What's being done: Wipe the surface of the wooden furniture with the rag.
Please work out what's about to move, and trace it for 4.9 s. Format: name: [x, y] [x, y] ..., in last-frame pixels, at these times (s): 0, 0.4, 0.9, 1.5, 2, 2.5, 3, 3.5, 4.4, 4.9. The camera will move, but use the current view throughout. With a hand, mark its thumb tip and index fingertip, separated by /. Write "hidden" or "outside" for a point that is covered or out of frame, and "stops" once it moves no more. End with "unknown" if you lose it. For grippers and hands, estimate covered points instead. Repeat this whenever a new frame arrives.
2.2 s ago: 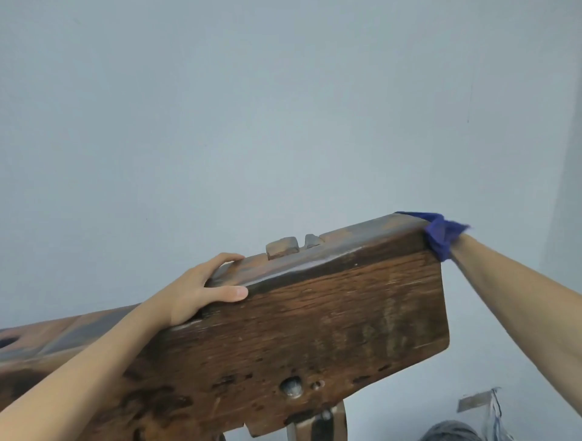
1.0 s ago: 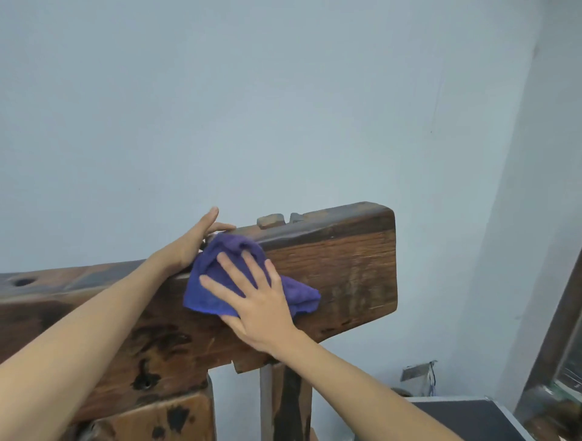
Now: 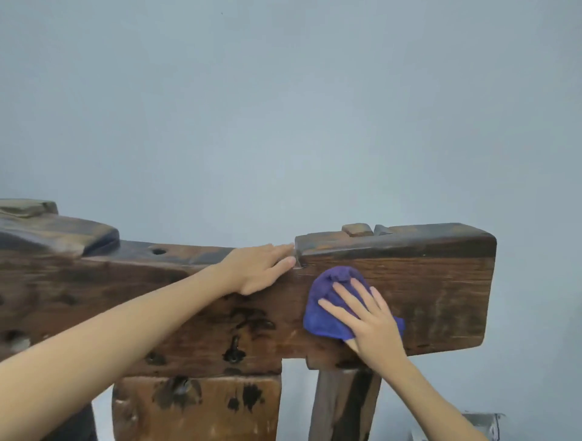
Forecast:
purple rag: [338, 305] [382, 251] [178, 277] [71, 367] [101, 276] [27, 337] [239, 315] [246, 325] [460, 312] [393, 309]
left hand: [291, 255]/[293, 242] [95, 272]/[107, 250] outside outside outside outside outside [220, 267]/[210, 268] [316, 248]/[292, 253] [315, 263]/[297, 258]
right hand: [337, 320]/[326, 294] [361, 254]/[384, 234] [158, 279]/[168, 248] [76, 382]/[47, 372] [99, 266]/[106, 230] [30, 357]/[1, 339] [256, 332]/[221, 299] [243, 346]/[226, 307] [455, 306]/[474, 284] [378, 298]/[401, 278]

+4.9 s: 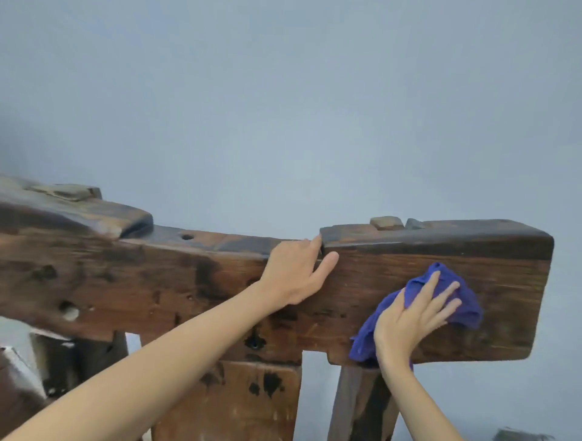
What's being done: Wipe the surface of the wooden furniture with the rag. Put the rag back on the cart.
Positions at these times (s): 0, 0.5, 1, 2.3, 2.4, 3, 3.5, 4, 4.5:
purple rag: [420, 307] [290, 272] [93, 270] [69, 291] [91, 335] outside outside hidden hidden
left hand: [335, 254]/[318, 248] [188, 242]/[191, 218] outside [47, 283]/[76, 245] [95, 300]/[119, 267] [176, 423]/[192, 427] outside outside unknown
right hand: [404, 295]/[432, 275] [256, 247]/[253, 250] [50, 282]/[25, 264] [78, 258]/[53, 238] [97, 275]/[79, 265] [238, 341]/[238, 404] outside unknown

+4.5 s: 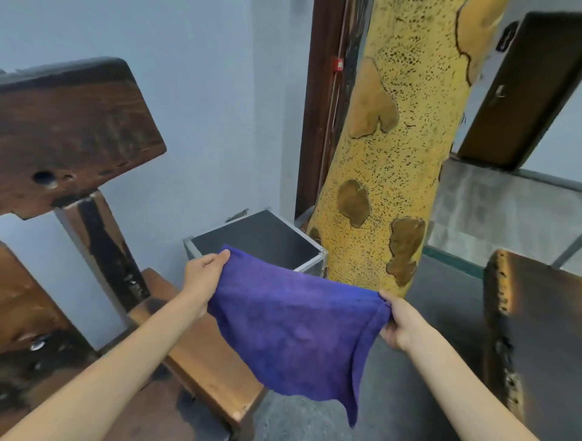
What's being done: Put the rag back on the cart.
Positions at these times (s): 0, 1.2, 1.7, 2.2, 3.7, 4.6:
purple rag: [296, 327] [223, 355] [209, 318] [192, 343] [461, 233] [535, 196]
left hand: [228, 251]/[231, 267] [235, 313]/[241, 311] [212, 286]/[217, 293] [209, 291]/[221, 302] [449, 208]/[456, 211] [528, 180]/[531, 182]
right hand: [378, 294]/[371, 301] [236, 293]/[233, 318] [245, 324]/[229, 296] [237, 346]/[231, 326] [493, 231]/[494, 231] [549, 204]/[544, 205]

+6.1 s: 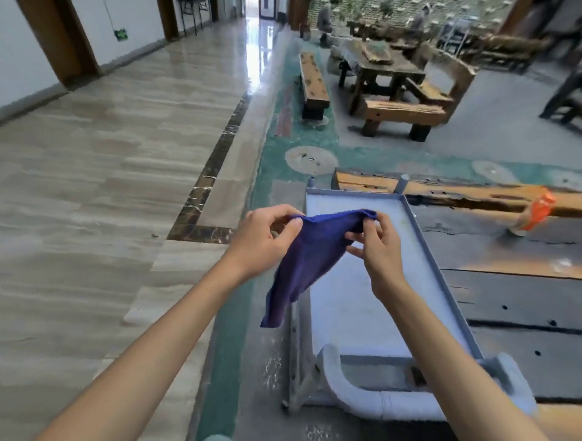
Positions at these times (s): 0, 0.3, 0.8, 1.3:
purple rag: [309, 253] [363, 239] [488, 314] [459, 422]
left hand: [300, 219]/[307, 225] [368, 209]/[379, 215] [489, 292]/[503, 310] outside
right hand: [368, 219]/[357, 217] [443, 218]/[429, 211] outside outside

